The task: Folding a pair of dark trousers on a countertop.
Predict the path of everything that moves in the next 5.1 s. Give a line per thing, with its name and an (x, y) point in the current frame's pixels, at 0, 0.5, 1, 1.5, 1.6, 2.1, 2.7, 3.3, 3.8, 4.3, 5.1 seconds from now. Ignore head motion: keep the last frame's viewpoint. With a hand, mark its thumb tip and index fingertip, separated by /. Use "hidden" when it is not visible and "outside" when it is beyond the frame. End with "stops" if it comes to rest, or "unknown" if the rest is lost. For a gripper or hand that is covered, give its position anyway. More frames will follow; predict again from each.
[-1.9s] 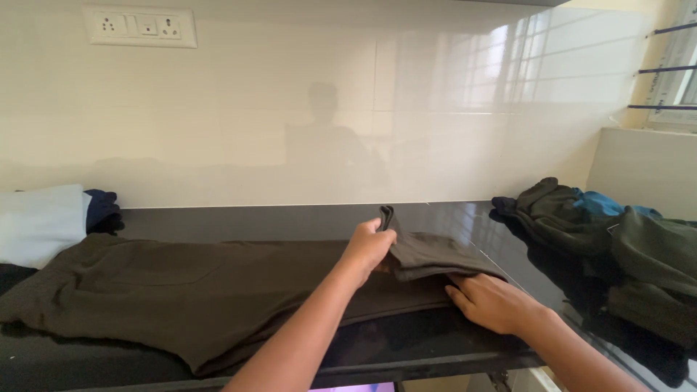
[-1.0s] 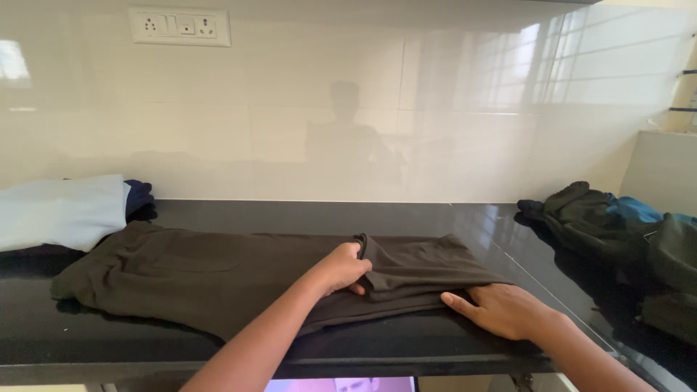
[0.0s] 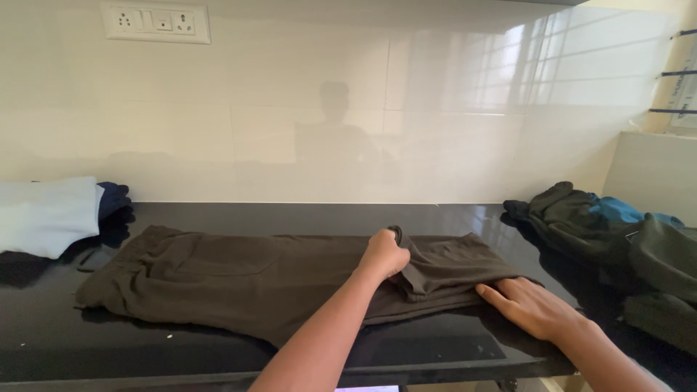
dark brown trousers: (307, 281) (327, 284) (318, 285) (317, 285) (320, 287) (360, 284) (365, 284) (355, 271) (359, 274) (355, 278) (350, 273)
left hand: (400, 253)/(395, 250) (366, 228)/(368, 231) (340, 242)/(331, 237) (318, 253)/(318, 251) (319, 258)/(317, 255) (364, 254)/(358, 250) (370, 242)/(369, 245) (307, 252)/(306, 250) (294, 229)/(293, 236) (274, 251)/(268, 248) (249, 230)/(252, 223)
right hand: (485, 292)/(489, 290) (468, 292)/(472, 281) (444, 296)/(472, 310) (462, 308)/(460, 300) (465, 309)/(457, 296) (505, 297)/(510, 296) (504, 292)/(512, 293) (471, 301)/(453, 287) (451, 290)/(467, 298) (452, 292)/(464, 297) (459, 292)/(465, 288)

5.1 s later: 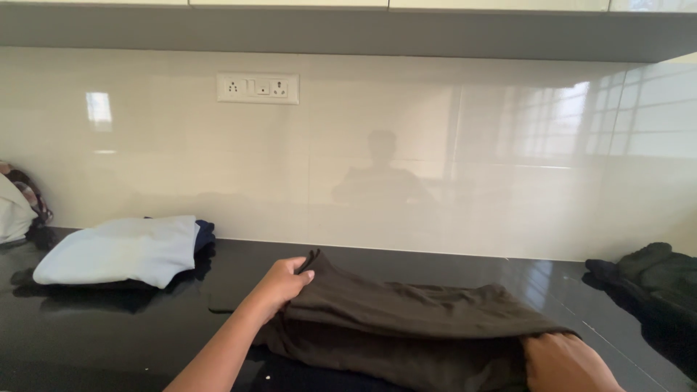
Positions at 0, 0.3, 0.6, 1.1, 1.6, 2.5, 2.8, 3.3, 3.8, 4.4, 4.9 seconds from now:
dark brown trousers: (407, 324) (405, 330) (394, 336) (393, 341) (389, 335) (394, 333) (393, 326) stops
left hand: (314, 272)/(315, 265) (301, 286)/(301, 290) (296, 270)/(298, 266) (293, 293)/(276, 291) (283, 301)/(269, 295) (295, 277)/(284, 274) (354, 286)/(356, 279) (388, 312)/(389, 289) (323, 289)/(325, 266) (369, 309)/(369, 286) (347, 294)/(340, 272)
right hand: (531, 360)/(537, 356) (531, 369)/(530, 365) (526, 364)/(516, 354) (517, 331)/(520, 345) (457, 328)/(453, 308) (450, 328)/(470, 299) (450, 331)/(466, 302) (450, 329)/(469, 299) (443, 323)/(466, 296) (450, 315)/(464, 290) (457, 308)/(475, 285)

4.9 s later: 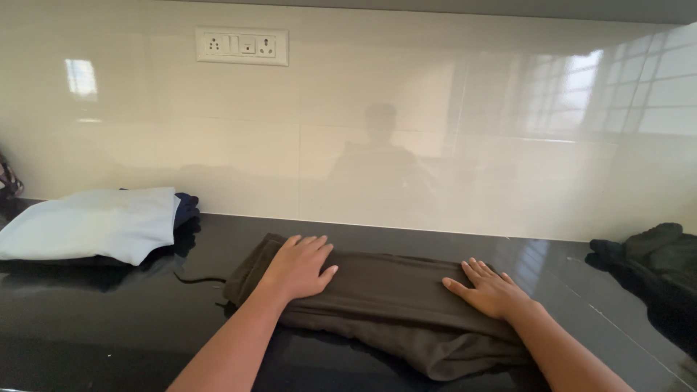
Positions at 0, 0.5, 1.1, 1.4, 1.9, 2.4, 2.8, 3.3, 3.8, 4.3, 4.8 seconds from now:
left hand: (335, 269)/(328, 246) (385, 304)/(386, 276) (303, 288)/(293, 260) (327, 273)/(324, 263) (364, 279)/(361, 257) (322, 265)/(311, 241) (348, 272)/(351, 262) (313, 258)/(294, 238) (326, 254)/(313, 231) (383, 266)/(379, 250) (324, 248)/(306, 238)
right hand: (448, 283)/(467, 260) (420, 307)/(434, 273) (463, 329)/(445, 304) (427, 280)/(464, 291) (434, 285)/(446, 261) (459, 272)/(498, 260) (451, 273)/(466, 262) (447, 272)/(475, 254) (449, 271)/(477, 246) (438, 275)/(451, 256) (439, 276)/(450, 256)

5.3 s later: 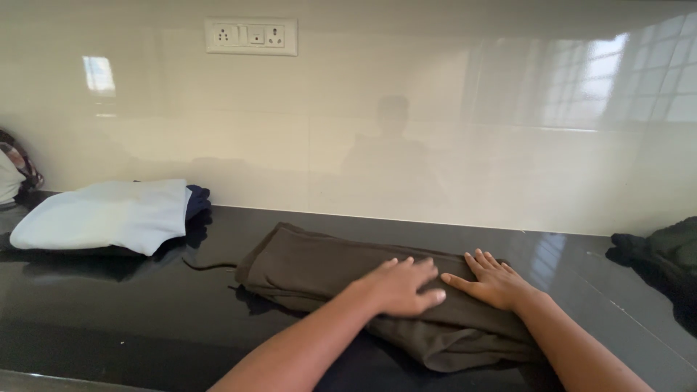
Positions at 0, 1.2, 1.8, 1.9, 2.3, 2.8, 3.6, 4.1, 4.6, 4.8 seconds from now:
left hand: (437, 290)/(430, 264) (428, 291)/(424, 270) (437, 365)/(464, 340) (436, 380)/(463, 348) (442, 369)/(453, 358) (422, 313)/(424, 284) (325, 283)/(323, 262) (388, 255)/(381, 244) (330, 243)/(322, 242) (333, 243)/(326, 227)
right hand: (458, 291)/(445, 278) (449, 278)/(466, 253) (454, 285)/(444, 273) (454, 286)/(445, 273) (450, 281)/(454, 259) (450, 283)/(448, 265) (449, 280)/(466, 255) (450, 280)/(469, 254) stops

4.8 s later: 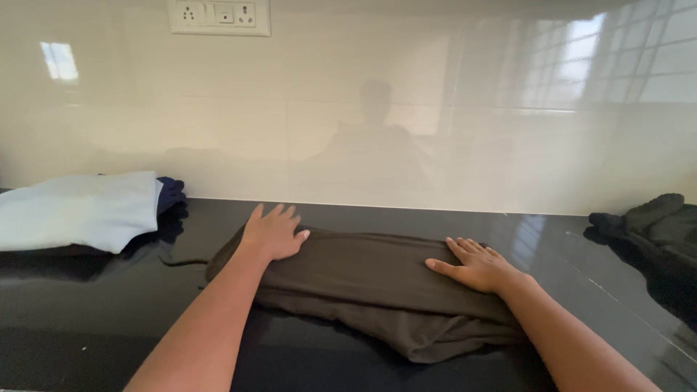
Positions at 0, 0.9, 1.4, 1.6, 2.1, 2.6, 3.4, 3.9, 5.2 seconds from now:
left hand: (305, 232)/(299, 216) (324, 236)/(310, 221) (379, 261)/(383, 242) (361, 251)/(363, 233) (351, 230)/(341, 212) (328, 238)/(322, 226) (320, 240)/(301, 236) (336, 238)/(337, 224) (345, 247)/(339, 233)
right hand: (432, 266)/(451, 239) (450, 252)/(485, 233) (438, 259)/(450, 244) (442, 256)/(454, 239) (445, 257)/(468, 238) (445, 259)/(469, 239) (444, 256)/(475, 246) (445, 257)/(474, 241) (446, 259)/(473, 239)

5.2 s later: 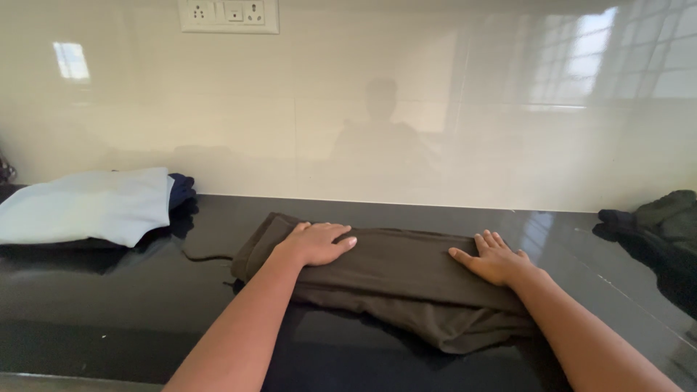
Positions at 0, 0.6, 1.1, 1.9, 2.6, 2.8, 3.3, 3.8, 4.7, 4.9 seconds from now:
left hand: (351, 239)/(345, 226) (331, 227)/(312, 229) (379, 250)/(383, 231) (318, 223)/(300, 216) (313, 221)/(294, 222) (306, 228)/(290, 215) (295, 226)/(269, 220) (288, 222)/(268, 216) (378, 253)/(378, 232) (353, 240)/(349, 223)
right hand: (452, 253)/(479, 233) (452, 252)/(480, 231) (440, 255)/(450, 235) (450, 247)/(478, 230) (451, 250)/(487, 231) (451, 250)/(487, 231) (452, 250)/(487, 231) (452, 250)/(487, 232) (453, 248)/(474, 233) (453, 249)/(473, 232)

